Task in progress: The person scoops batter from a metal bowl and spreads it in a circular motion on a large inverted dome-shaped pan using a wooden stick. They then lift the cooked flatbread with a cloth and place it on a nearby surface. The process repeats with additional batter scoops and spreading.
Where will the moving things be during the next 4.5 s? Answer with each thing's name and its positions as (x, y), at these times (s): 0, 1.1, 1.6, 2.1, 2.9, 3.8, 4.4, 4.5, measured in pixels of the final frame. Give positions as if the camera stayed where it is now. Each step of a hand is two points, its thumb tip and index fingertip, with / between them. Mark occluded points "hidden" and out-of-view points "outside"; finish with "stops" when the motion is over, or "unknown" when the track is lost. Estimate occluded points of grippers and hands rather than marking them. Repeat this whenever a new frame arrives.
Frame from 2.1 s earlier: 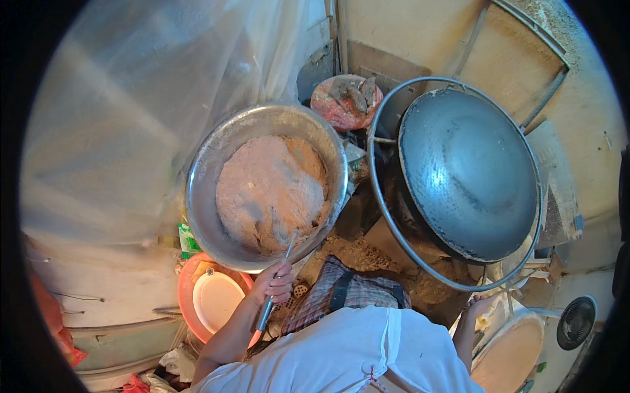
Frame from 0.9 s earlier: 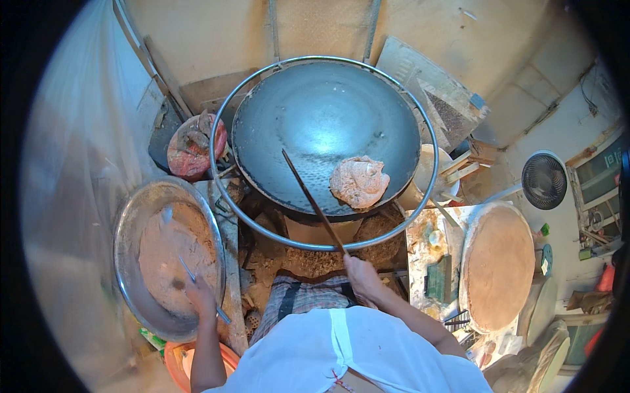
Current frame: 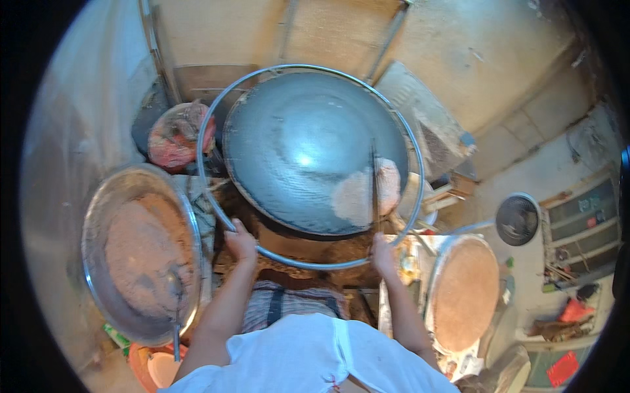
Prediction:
round griddle with steel ring handle: (315, 152) (330, 154) (325, 154) (325, 155) (325, 155) (326, 156) (322, 154) (327, 155)
long flat wooden stick: (375, 192) (357, 209) (369, 179) (337, 205) (366, 185) (329, 212) (361, 182) (337, 207)
lump of pinkish dough: (384, 187) (381, 201) (383, 201) (377, 205) (381, 206) (378, 204) (379, 196) (380, 201)
left hand: (238, 217)/(241, 231) (212, 215)/(222, 222) (214, 207)/(216, 212) (233, 214)/(227, 216) (226, 209)/(225, 212) (207, 212)/(215, 219) (206, 206)/(209, 213) (207, 211)/(215, 218)
right hand: (375, 241)/(370, 255) (369, 260)/(368, 258) (369, 231)/(364, 245) (358, 257)/(359, 255) (367, 242)/(370, 240) (358, 257)/(357, 258) (357, 243)/(356, 244) (361, 258)/(361, 257)

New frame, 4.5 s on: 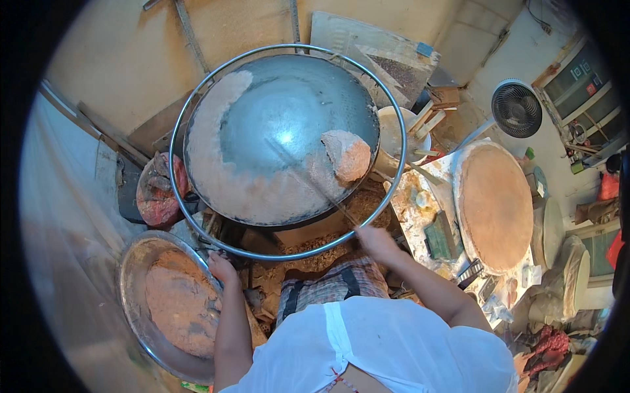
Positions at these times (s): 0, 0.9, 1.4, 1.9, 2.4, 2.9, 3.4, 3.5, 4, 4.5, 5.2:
long flat wooden stick: (312, 184) (324, 145) (331, 168) (331, 145) (337, 164) (331, 145) (332, 176) (334, 157) (311, 177) (325, 114) (305, 184)
lump of pinkish dough: (348, 156) (344, 151) (347, 159) (349, 149) (350, 156) (349, 148) (344, 156) (347, 153) (332, 159) (320, 157) (287, 164)
left hand: (207, 250)/(219, 251) (234, 247)/(237, 251) (211, 252)/(223, 250) (210, 242)/(215, 247) (229, 244)/(229, 246) (226, 250)/(231, 251) (210, 252)/(218, 251) (221, 249)/(228, 248) (197, 230)/(207, 234) (206, 236)/(221, 238) (209, 239)/(228, 240)
right hand: (360, 220)/(361, 218) (352, 197)/(357, 207) (366, 216)/(368, 216) (358, 199)/(360, 200) (371, 209)/(376, 216) (361, 199)/(363, 203) (372, 216)/(379, 222) (374, 200)/(381, 212) (370, 211)/(377, 218) (354, 175)/(357, 184) (326, 236)/(337, 237)

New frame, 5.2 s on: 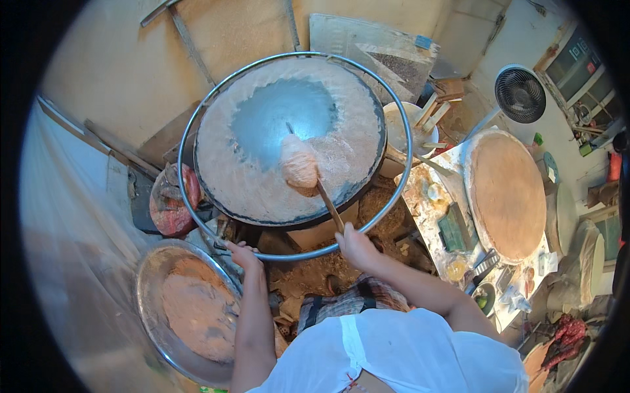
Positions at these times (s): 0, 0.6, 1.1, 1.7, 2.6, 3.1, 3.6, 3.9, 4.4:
long flat wooden stick: (318, 183) (331, 169) (312, 162) (310, 175) (343, 152) (310, 173) (330, 166) (316, 162) (326, 173)
lump of pinkish dough: (299, 164) (309, 154) (292, 157) (293, 158) (299, 160) (295, 163) (302, 165) (298, 162) (309, 159)
left hand: (225, 242)/(244, 242) (258, 253)/(278, 259) (300, 251)/(317, 269) (303, 252)/(323, 269) (290, 256)/(304, 269) (301, 246)/(319, 265) (278, 251)/(302, 262) (306, 252)/(319, 269) (315, 246)/(335, 261)
right hand: (342, 233)/(352, 234) (349, 223)/(359, 223) (345, 207)/(357, 205) (337, 220)/(346, 219) (350, 219)/(360, 216) (329, 220)/(338, 221) (343, 214)/(352, 214) (343, 207)/(351, 209) (342, 221)/(353, 221)

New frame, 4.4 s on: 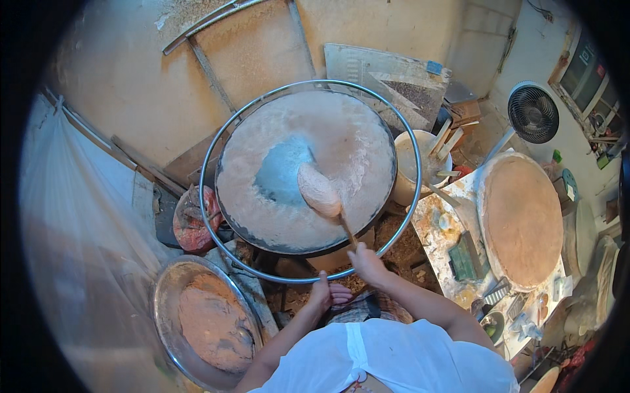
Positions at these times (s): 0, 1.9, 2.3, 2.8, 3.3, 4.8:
long flat wooden stick: (335, 204) (359, 160) (355, 160) (325, 186) (317, 177) (360, 152)
metal ladle: (249, 335) (243, 342) (248, 356) (235, 370) (193, 347) (239, 359)
lump of pinkish dough: (319, 191) (319, 158) (315, 155) (300, 158) (289, 164) hidden
left hand: (323, 272)/(342, 287) (237, 333)/(230, 337) (247, 358)/(245, 363) (240, 372)/(234, 374) (198, 349)/(210, 355) (233, 343)/(240, 348)
right hand: (348, 250)/(359, 250) (371, 209)/(378, 210) (370, 211)/(375, 211) (348, 227)/(358, 229) (347, 220)/(357, 222) (371, 197)/(378, 200)

